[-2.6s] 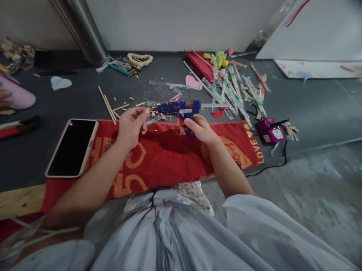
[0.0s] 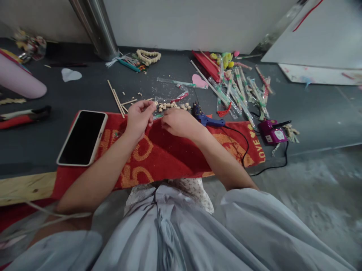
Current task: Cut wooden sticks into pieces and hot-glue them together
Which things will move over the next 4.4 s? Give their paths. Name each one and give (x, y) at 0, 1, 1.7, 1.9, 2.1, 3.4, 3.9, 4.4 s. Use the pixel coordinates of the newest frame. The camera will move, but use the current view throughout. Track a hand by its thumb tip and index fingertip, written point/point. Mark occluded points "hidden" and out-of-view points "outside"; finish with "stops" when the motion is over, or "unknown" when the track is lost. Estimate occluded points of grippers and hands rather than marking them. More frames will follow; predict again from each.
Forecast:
small cluster of glued wooden pieces: (155, 103) (158, 106) (162, 109) (162, 109) stops
left hand: (157, 104)/(153, 106) (159, 108)/(155, 108) (161, 112)/(158, 112) (162, 112)/(158, 111) (162, 113)/(159, 111) (162, 113)/(164, 112) stops
right hand: (165, 124)/(165, 127) (169, 104)/(167, 107) (163, 109)/(163, 111) (164, 110)/(163, 112) (165, 111)/(165, 113) (166, 113)/(162, 109) stops

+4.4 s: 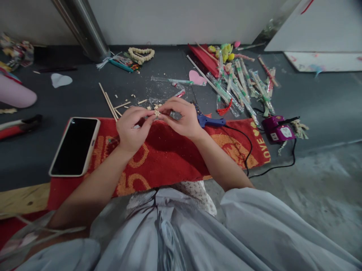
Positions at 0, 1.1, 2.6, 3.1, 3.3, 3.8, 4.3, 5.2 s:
left hand: (155, 115)/(155, 115) (154, 109)/(155, 116) (158, 109)/(155, 113) (158, 111)/(156, 110) (159, 112)/(156, 112) (161, 114)/(157, 115) (164, 119)/(159, 118) (159, 112)/(158, 112)
right hand: (158, 116)/(156, 112) (156, 117)/(155, 108) (165, 109)/(163, 112) (164, 109)/(163, 113) (160, 112)/(156, 114) (161, 114)/(159, 118) (165, 120)/(165, 123) (170, 104)/(172, 111)

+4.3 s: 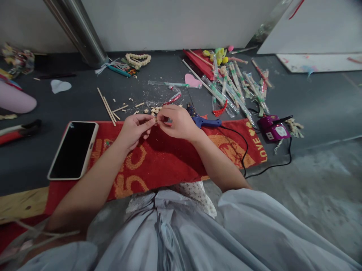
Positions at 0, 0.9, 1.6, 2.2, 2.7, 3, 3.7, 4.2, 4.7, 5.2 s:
left hand: (160, 121)/(156, 120) (155, 114)/(155, 115) (158, 120)/(153, 116) (152, 122)/(152, 118) (151, 123)/(152, 119) (151, 124)/(152, 121) (155, 121)/(154, 115) stops
right hand: (162, 122)/(162, 125) (166, 107)/(168, 113) (159, 117)/(153, 117) (154, 122)/(153, 119) (156, 122)/(150, 121) (155, 122)/(149, 123) (153, 120)/(157, 119) (153, 121)/(152, 115) stops

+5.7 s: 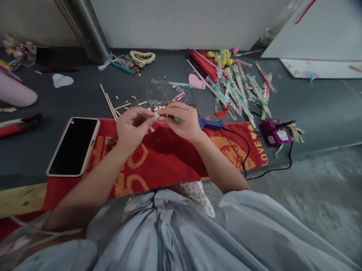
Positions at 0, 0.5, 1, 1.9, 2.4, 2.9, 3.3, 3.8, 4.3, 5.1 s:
left hand: (159, 118)/(153, 115) (157, 119)/(156, 116) (156, 119)/(153, 116) (158, 117)/(155, 116) (158, 117)/(154, 117) (158, 114)/(155, 117) (158, 115)/(154, 118) (160, 115)/(156, 117) (161, 116)/(156, 122) (162, 116)/(153, 126)

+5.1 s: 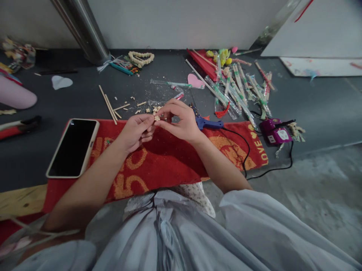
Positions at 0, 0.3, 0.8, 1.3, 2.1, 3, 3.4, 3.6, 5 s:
small cluster of glued wooden pieces: (157, 118) (157, 118) (156, 116) (154, 118) (155, 117) (154, 116) (155, 120) (156, 117) (150, 112)
left hand: (160, 116)/(152, 127) (161, 121)/(157, 123) (157, 117)/(154, 116) (156, 121)/(154, 118) (155, 121)/(155, 117) (155, 120)/(155, 115) (156, 121)/(157, 118) (157, 120)/(156, 117) (150, 114)/(150, 111)
right hand: (154, 125)/(155, 117) (154, 124)/(156, 116) (155, 122)/(156, 116) (157, 119)/(156, 120) (157, 120)/(156, 119) (154, 117)/(154, 120) (154, 119)/(156, 124) (165, 104)/(157, 122) (156, 113)/(154, 116)

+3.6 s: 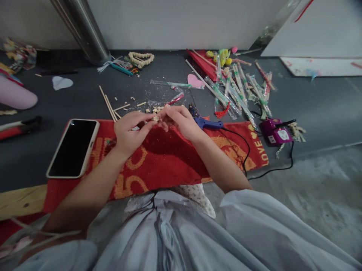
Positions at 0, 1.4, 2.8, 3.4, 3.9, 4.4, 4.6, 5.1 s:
small cluster of glued wooden pieces: (156, 117) (149, 112) (145, 117) hidden hidden hidden hidden hidden
left hand: (156, 120)/(155, 117) (149, 114)/(149, 111) (141, 118)/(143, 117) (147, 123)/(148, 126) (148, 123)/(149, 125) stops
right hand: (164, 104)/(156, 122) (155, 113)/(153, 116) (165, 103)/(164, 113) (157, 132)/(159, 133) (156, 132)/(159, 133) (158, 131)/(160, 133) (183, 118)/(180, 120) (208, 126)/(207, 120)

